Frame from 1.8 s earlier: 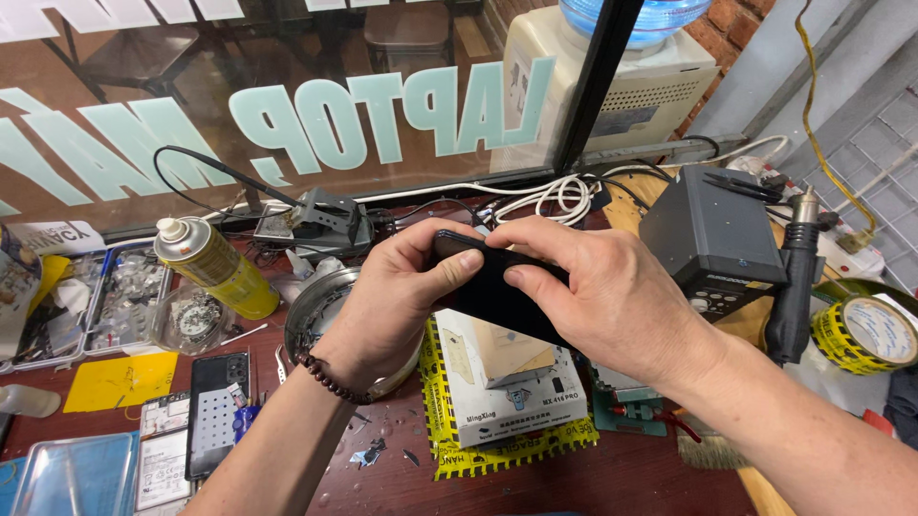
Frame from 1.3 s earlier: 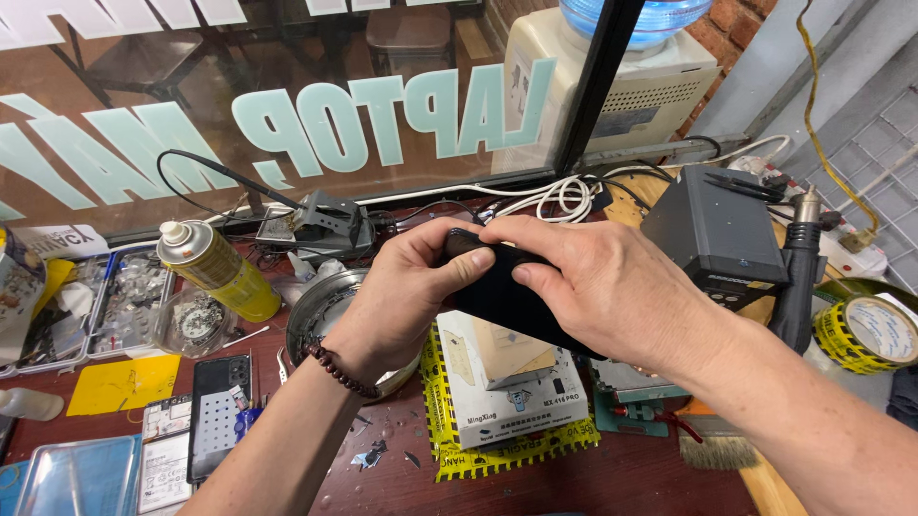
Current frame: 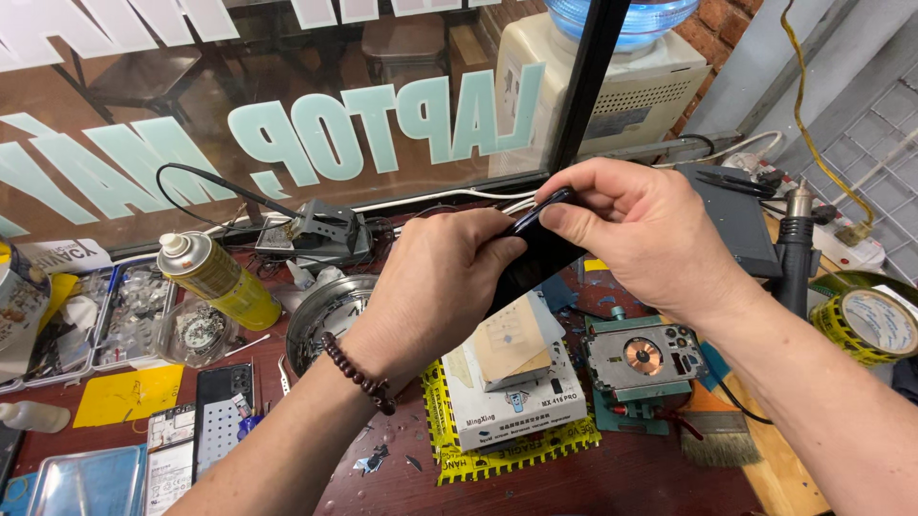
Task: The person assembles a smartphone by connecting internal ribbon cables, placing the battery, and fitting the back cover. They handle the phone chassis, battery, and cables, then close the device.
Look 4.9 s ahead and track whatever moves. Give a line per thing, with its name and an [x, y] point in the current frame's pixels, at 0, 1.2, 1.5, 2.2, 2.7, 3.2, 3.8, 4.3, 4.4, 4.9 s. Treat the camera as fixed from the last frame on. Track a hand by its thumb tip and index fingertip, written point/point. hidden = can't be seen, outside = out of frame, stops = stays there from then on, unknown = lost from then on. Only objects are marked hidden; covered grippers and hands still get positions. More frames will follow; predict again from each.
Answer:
black smartphone: [534, 255] [480, 305] [482, 306] [502, 236] [522, 252] [531, 232] [521, 280] [513, 300] [507, 300] [493, 300]
left hand: [518, 244]/[510, 243] [465, 302]/[462, 288] [462, 306]/[458, 277] [473, 240]/[471, 218] [492, 223]/[493, 205] [511, 215]/[509, 204] [503, 277]/[502, 262] [482, 299]/[480, 277] [475, 296]/[476, 281] [477, 305]/[464, 269]
right hand: [551, 219]/[539, 202] [494, 298]/[494, 279] [499, 299]/[497, 286] [528, 227]/[516, 206] [533, 230]/[518, 214] [544, 217]/[525, 186] [541, 279]/[535, 249] [545, 297]/[542, 282] [537, 300]/[533, 272] [511, 299]/[509, 278]

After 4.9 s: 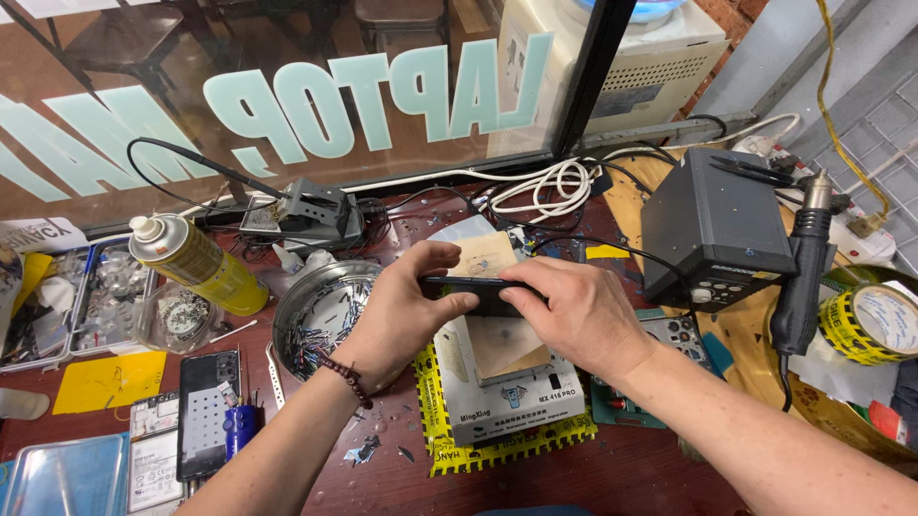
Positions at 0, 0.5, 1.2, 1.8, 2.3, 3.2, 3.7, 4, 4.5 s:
black smartphone: [491, 294] [483, 297] [488, 296] [490, 289] [482, 280] [481, 281] [478, 220] [516, 199] [494, 239]
left hand: [473, 298]/[460, 259] [454, 289]/[457, 267] [458, 284]/[460, 261] [455, 293]/[425, 242] [425, 191]/[447, 192] [427, 165]/[445, 187] [361, 124]/[415, 116] [424, 167]/[445, 130] [406, 162]/[445, 158]
right hand: [509, 294]/[508, 271] [505, 296]/[484, 272] [512, 293]/[466, 268] [519, 285]/[464, 256] [510, 280]/[471, 212] [497, 275]/[460, 196] [503, 233]/[471, 176] [564, 195]/[502, 185] [510, 269]/[496, 207]

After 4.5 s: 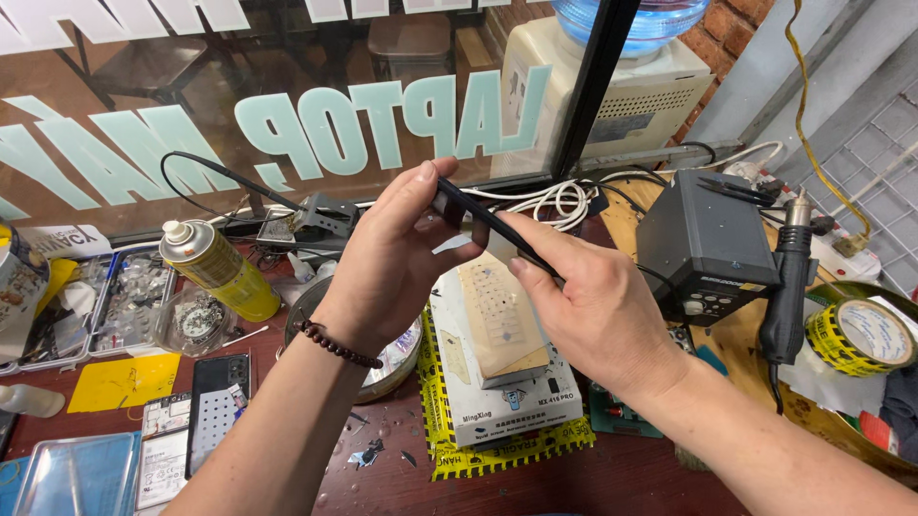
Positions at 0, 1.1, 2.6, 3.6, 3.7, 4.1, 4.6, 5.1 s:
black smartphone: [499, 238] [516, 274] [506, 275] [519, 290] [522, 289] [509, 286] [521, 244] [523, 234]
left hand: [422, 169]/[456, 167] [469, 183]/[483, 191] [452, 178]/[474, 209] [465, 162]/[480, 205] [463, 161]/[477, 202] [456, 161]/[478, 202] [462, 199]/[472, 185] [484, 189]/[464, 144]
right hand: [513, 264]/[501, 209] [492, 210]/[486, 213] [508, 250]/[487, 197] [498, 244]/[483, 194] [496, 243]/[483, 193] [488, 244]/[480, 189] [553, 201]/[543, 164] [557, 199]/[547, 159]

